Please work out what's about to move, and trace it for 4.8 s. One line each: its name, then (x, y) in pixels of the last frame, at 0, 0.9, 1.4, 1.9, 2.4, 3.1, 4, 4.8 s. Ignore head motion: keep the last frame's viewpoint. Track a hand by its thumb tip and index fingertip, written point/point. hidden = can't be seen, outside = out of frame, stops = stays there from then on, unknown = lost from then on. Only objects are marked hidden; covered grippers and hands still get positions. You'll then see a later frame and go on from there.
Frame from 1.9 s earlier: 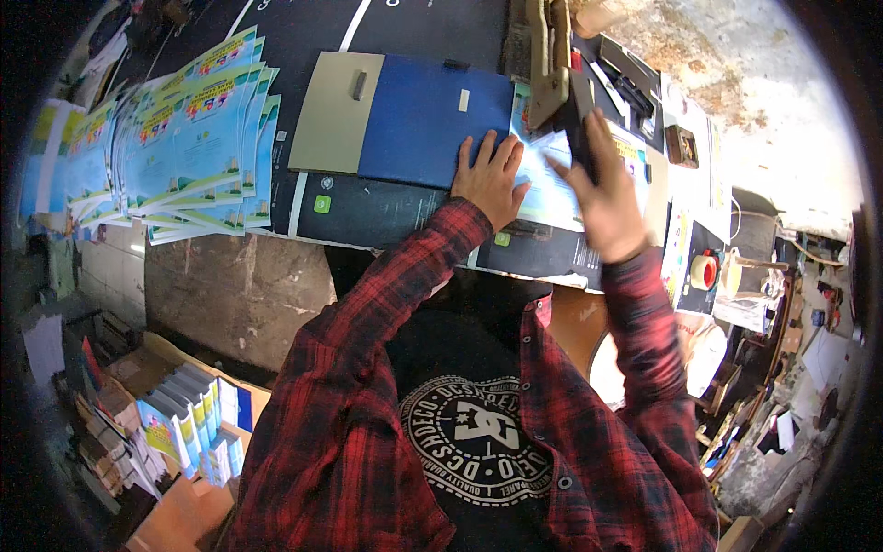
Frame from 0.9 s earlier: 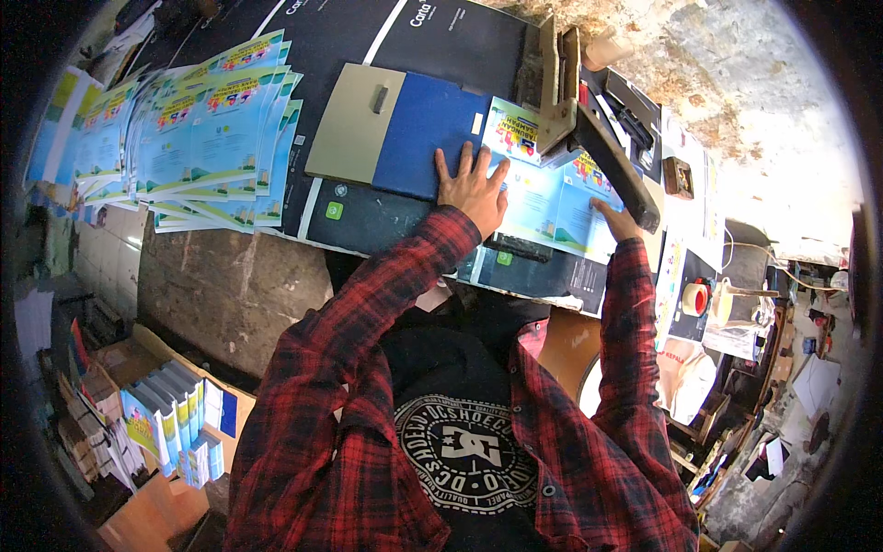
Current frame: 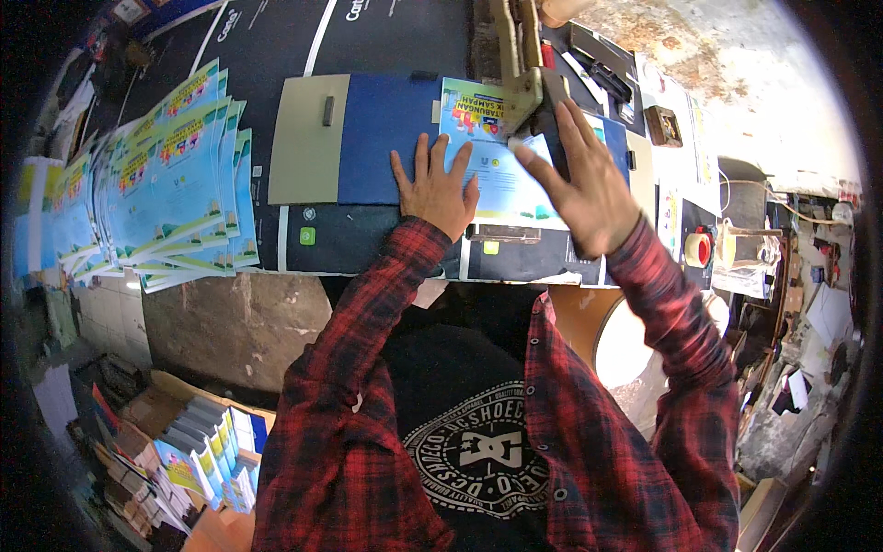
light-blue printed booklet: (524, 155) (532, 164) (490, 152) (506, 155) (492, 158) (480, 156) (471, 151) (449, 149)
long dark stapler lever handle: (559, 117) (607, 157) (607, 157) (607, 157) (607, 157) (560, 111) (592, 143) (592, 143)
left hand: (472, 180)/(466, 144) (436, 148)/(422, 140) (344, 135)/(345, 140) (363, 131)/(363, 138) (453, 191)/(445, 142) (472, 189)/(454, 144) (465, 183)/(447, 141) unknown
right hand: (526, 159)/(554, 106) (575, 171)/(609, 150) (497, 178)/(527, 145) (510, 174)/(547, 145) (511, 178)/(547, 145) (508, 183)/(561, 122) (574, 166)/(574, 157) (549, 155)/(557, 142)

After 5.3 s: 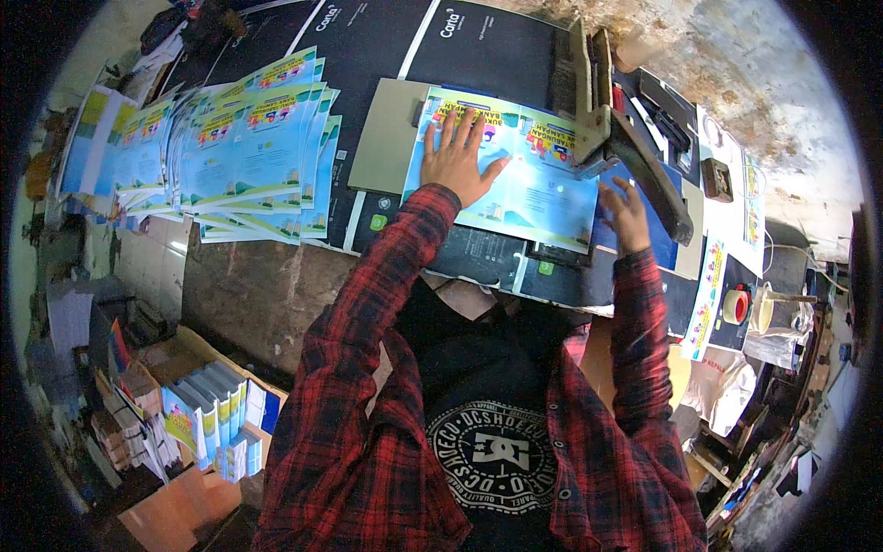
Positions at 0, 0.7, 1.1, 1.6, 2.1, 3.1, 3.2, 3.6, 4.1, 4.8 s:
light-blue printed booklet: (505, 168) (505, 170) (494, 166) (493, 187) (99, 126) (95, 136) stops
light-blue printed booklet: (705, 297) (705, 297) (705, 297) (705, 297) (711, 277) (672, 309) (664, 299) (599, 240) (576, 216) (586, 205)
long dark stapler lever handle: (651, 179) (619, 147) (650, 181) stops
left hand: (502, 160)/(480, 116) (503, 165)/(479, 116) (485, 154)/(455, 113) (406, 135)/(406, 145) (145, 167)/(146, 158) (668, 313)/(685, 228) (627, 303)/(618, 262) (525, 193)/(520, 191) (480, 172)/(481, 173) (497, 158)/(485, 165)
right hand: (610, 188)/(616, 174) (552, 205)/(614, 160) (662, 90)/(626, 95) (612, 205)/(615, 190) (696, 293)/(715, 302) (692, 320)/(688, 313) (670, 297)/(668, 290) (604, 195)/(623, 168) (589, 214)/(610, 198) (599, 199)/(626, 186)

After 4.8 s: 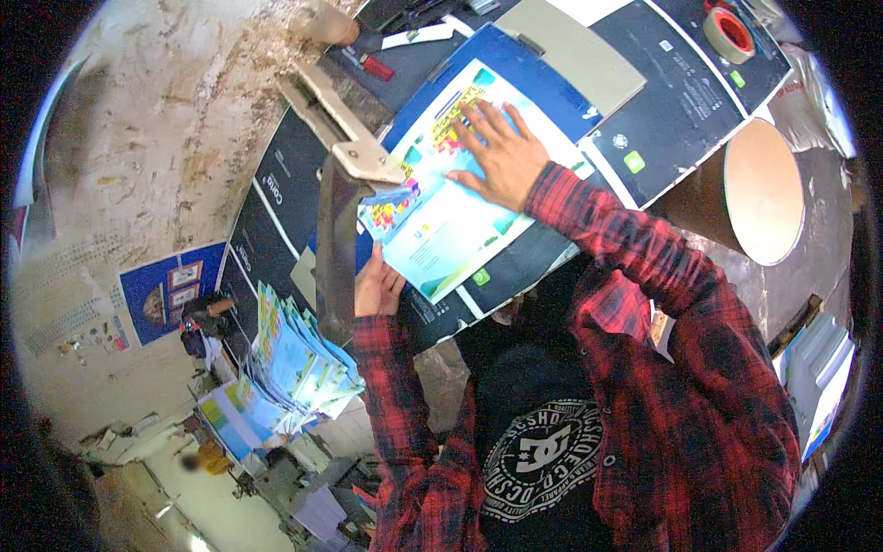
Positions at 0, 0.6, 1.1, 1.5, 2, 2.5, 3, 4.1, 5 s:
light-blue printed booklet: (462, 182) (460, 171) (473, 160) (483, 151) (475, 152) (464, 162) (451, 175) (431, 192) (461, 164)
long dark stapler lever handle: (337, 248) (337, 248) (337, 248) (337, 248) (337, 248) (337, 248) (337, 248) (374, 180) (450, 114)
left hand: (374, 244)/(389, 240) (369, 229)/(381, 226) (370, 219)/(383, 220) (386, 209)/(399, 205) (392, 205)/(403, 204) (450, 230)/(403, 203) (453, 233)/(399, 211) (456, 212)/(412, 194) (434, 225)/(408, 201)
right hand: (455, 172)/(464, 120) (447, 150)/(450, 103) (449, 146)/(453, 97) (466, 131)/(472, 78) (460, 136)/(458, 86) (433, 166)/(423, 125) (506, 103)/(489, 59) (408, 254)/(370, 193) (530, 81)/(528, 39)

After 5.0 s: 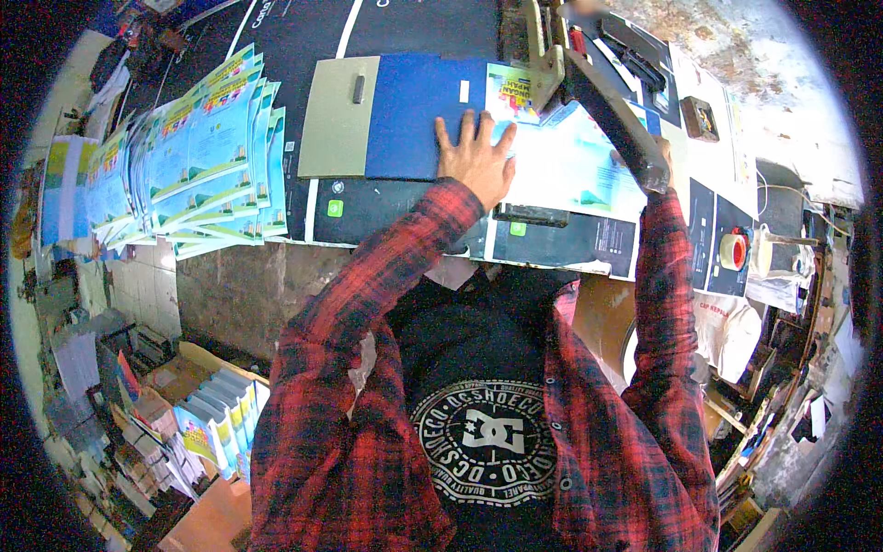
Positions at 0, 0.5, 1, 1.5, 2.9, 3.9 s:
light-blue printed booklet: (573, 149) (557, 142) (553, 142) (552, 143) (473, 134) (496, 136)
long dark stapler lever handle: (618, 127) (618, 127) (587, 101) (619, 125) stops
left hand: (512, 160)/(512, 125) (495, 157)/(495, 122) (502, 158)/(502, 122) (466, 125)/(444, 116) (373, 102)/(370, 113) (496, 175)/(477, 122)
right hand: (625, 155)/(647, 139) (645, 78)/(637, 45) (522, 160)/(586, 106) (619, 104)/(621, 84) (520, 163)/(553, 130) (541, 168)/(570, 131)

